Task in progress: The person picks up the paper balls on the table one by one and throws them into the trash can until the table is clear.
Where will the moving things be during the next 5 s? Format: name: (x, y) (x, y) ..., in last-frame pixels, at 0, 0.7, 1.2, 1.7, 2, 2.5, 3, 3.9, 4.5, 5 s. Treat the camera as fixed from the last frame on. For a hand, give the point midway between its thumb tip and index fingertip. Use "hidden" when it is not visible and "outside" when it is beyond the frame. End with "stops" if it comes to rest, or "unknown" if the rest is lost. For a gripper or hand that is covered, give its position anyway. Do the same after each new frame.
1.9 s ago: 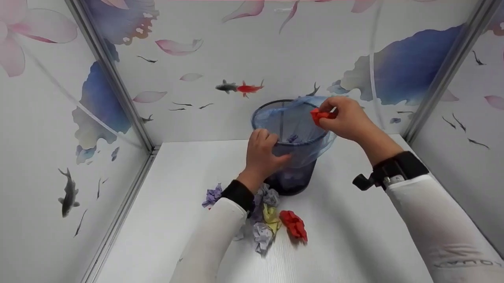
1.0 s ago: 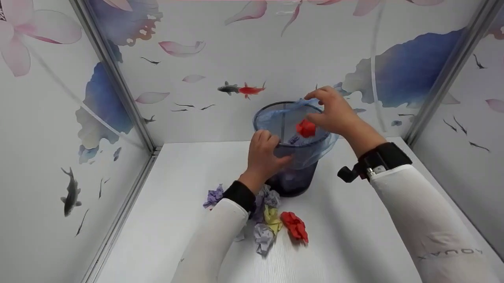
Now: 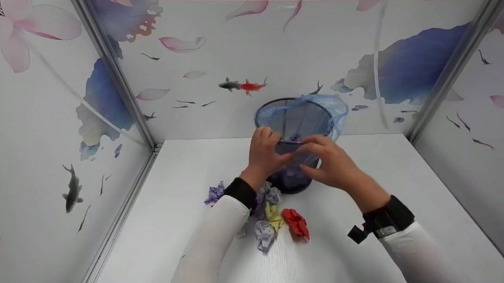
red crumpled paper ball: (296, 223) (296, 223) (295, 222) (296, 221) (297, 220) (298, 218) (298, 218) (300, 206) (314, 159) (319, 121)
right hand: (303, 161) (295, 212) (297, 221) (299, 222) (301, 221) (301, 219) (302, 217) (302, 204) (318, 156) (322, 121)

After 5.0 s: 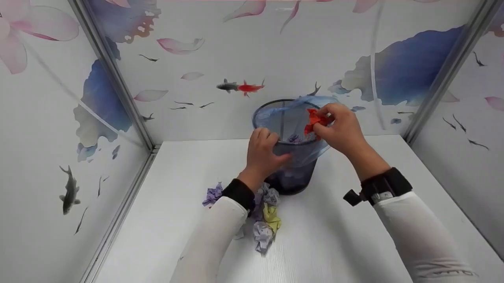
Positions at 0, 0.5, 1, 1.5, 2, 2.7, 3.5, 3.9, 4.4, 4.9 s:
red crumpled paper ball: (316, 122) (315, 120) (296, 139) stops
right hand: (319, 122) (319, 121) (312, 132) (291, 174) (271, 213) (260, 235) (268, 243) (273, 242) stops

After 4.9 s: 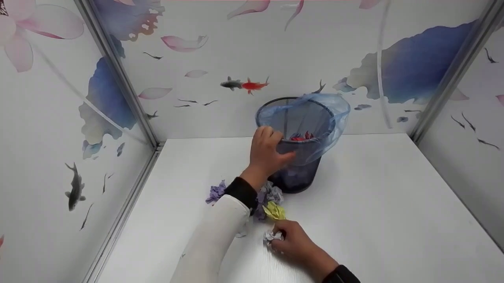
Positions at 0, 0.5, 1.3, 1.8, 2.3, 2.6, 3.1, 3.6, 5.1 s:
white crumpled paper ball: (272, 237) (274, 238) (300, 185) (311, 129) (313, 115) (315, 116) hidden hidden hidden
yellow crumpled paper ball: (274, 211) (274, 211) (274, 211) (274, 211) (274, 211) (274, 211) (274, 211) (274, 211) (265, 230)
right hand: (278, 239) (279, 239) (305, 190) (314, 133) (316, 118) (319, 118) (320, 118) (306, 142) (274, 227)

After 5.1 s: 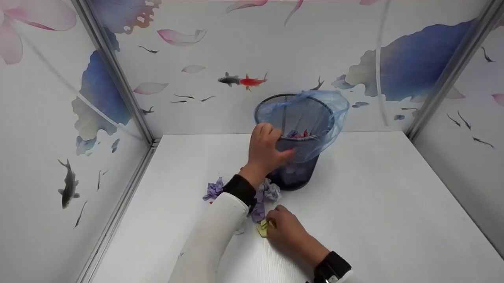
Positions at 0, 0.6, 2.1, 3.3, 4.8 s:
yellow crumpled paper ball: (265, 228) (269, 231) (281, 232) (304, 124) hidden
right hand: (272, 225) (280, 227) (290, 227) (315, 123) (299, 139)

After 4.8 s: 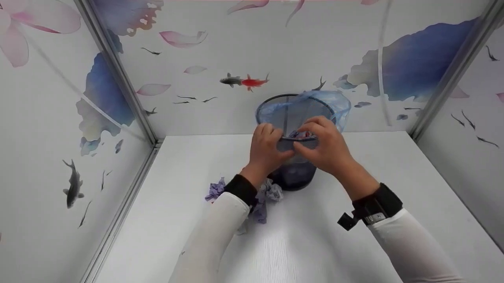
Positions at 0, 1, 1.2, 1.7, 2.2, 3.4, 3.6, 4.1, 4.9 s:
pale grey crumpled paper ball: (274, 192) (274, 192) (278, 193) (274, 196) (279, 197) (281, 200) (282, 200) (290, 195) (316, 155)
right hand: (300, 139) (281, 190) (280, 194) (271, 198) (276, 199) (283, 202) (282, 202) (289, 197) (314, 158)

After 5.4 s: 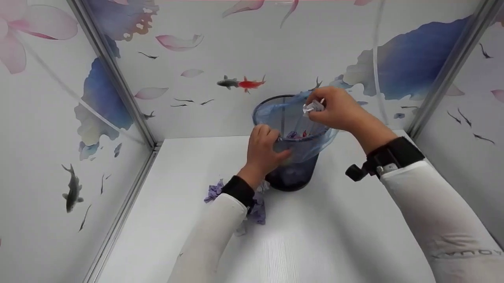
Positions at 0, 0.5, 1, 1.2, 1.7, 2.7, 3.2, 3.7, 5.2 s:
left hand: (288, 147) (288, 147) (288, 147) (288, 147) (288, 146) (286, 148) (286, 144) (254, 155) (225, 195)
right hand: (312, 112) (306, 108) (302, 109) (300, 122) (304, 145) (306, 147) stops

